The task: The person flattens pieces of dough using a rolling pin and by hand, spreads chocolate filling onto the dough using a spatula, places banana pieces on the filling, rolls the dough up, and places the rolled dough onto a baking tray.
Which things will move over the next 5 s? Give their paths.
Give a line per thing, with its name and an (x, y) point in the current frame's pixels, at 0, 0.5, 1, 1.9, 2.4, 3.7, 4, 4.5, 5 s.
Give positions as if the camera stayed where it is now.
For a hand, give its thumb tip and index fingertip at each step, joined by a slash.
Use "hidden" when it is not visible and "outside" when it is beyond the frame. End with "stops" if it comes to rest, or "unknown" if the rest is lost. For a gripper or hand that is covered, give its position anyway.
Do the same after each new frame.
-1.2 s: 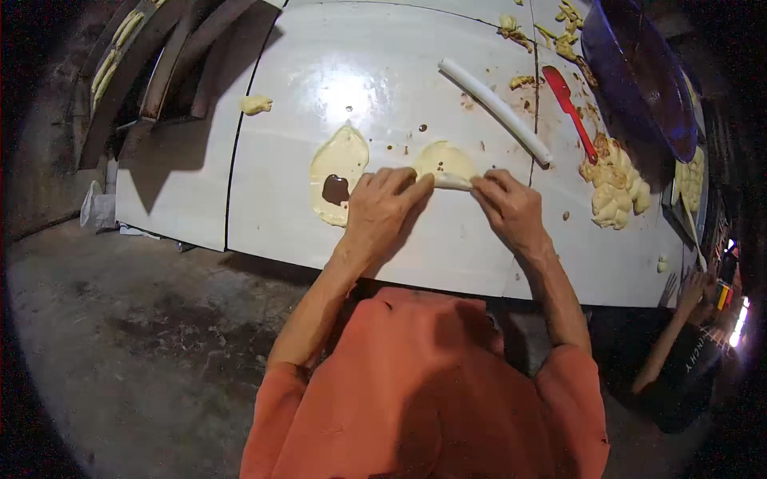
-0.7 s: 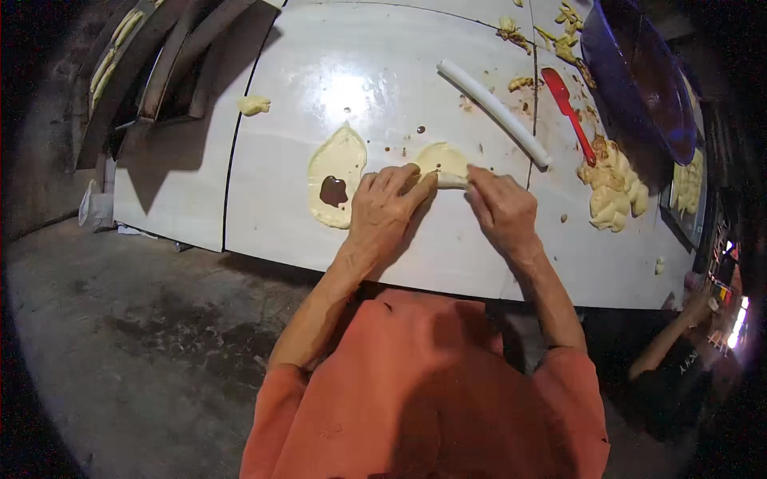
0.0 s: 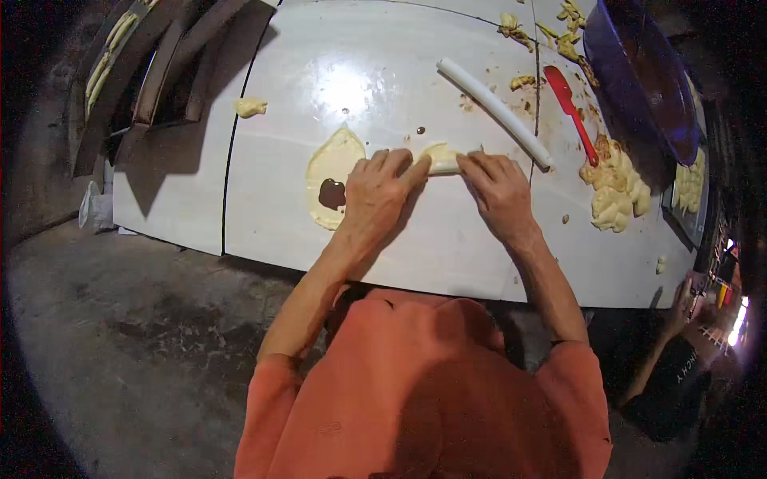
rounded dough sheet roll: (442, 163) (443, 154) (446, 148) (453, 181) stops
peeled banana piece: hidden outside outside outside (509, 1) (342, 190) (337, 201) (346, 201) hidden
left hand: (421, 180)/(425, 163) (416, 160)/(419, 141) (429, 156)/(431, 136) (304, 212)/(296, 194) (295, 227)/(282, 212) (323, 223)/(316, 205) (326, 229)/(321, 214) (332, 223)/(332, 211) (310, 188)/(320, 174)
right hand: (467, 179)/(460, 156) (470, 165)/(462, 139) (463, 163)/(458, 139) (550, 26)/(557, 25) (510, 6)/(524, 12) (354, 198)/(356, 186) (351, 209)/(347, 190) (360, 226)/(363, 211) (366, 196)/(370, 180)

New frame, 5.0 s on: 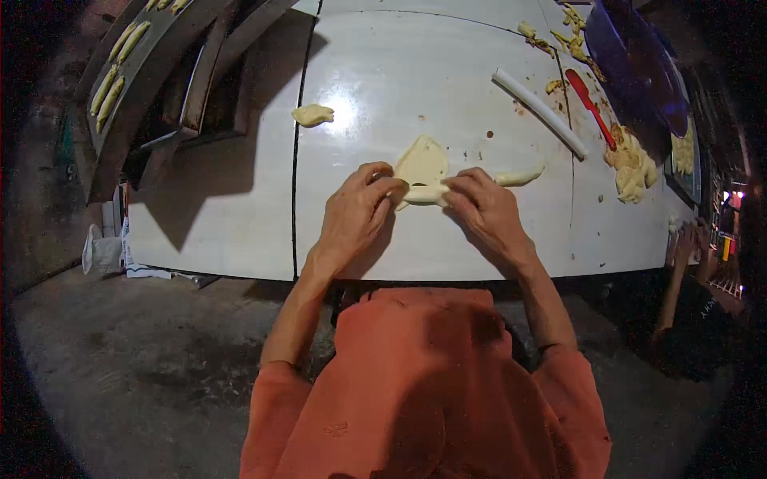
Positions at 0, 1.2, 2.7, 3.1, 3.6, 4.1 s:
teardrop dough with chocolate filling: (422, 180) (423, 168) (423, 149) (421, 143) (429, 142) (523, 157)
left hand: (388, 195)/(397, 181) (394, 183)/(395, 165) (403, 161)/(406, 143) (409, 156)/(408, 133) (411, 149)/(412, 137) (504, 165)/(500, 155)
right hand: (448, 198)/(448, 183) (442, 192)/(444, 167) (445, 163)/(443, 138) (439, 159)/(434, 131) (453, 142)/(445, 134) (539, 155)/(531, 147)

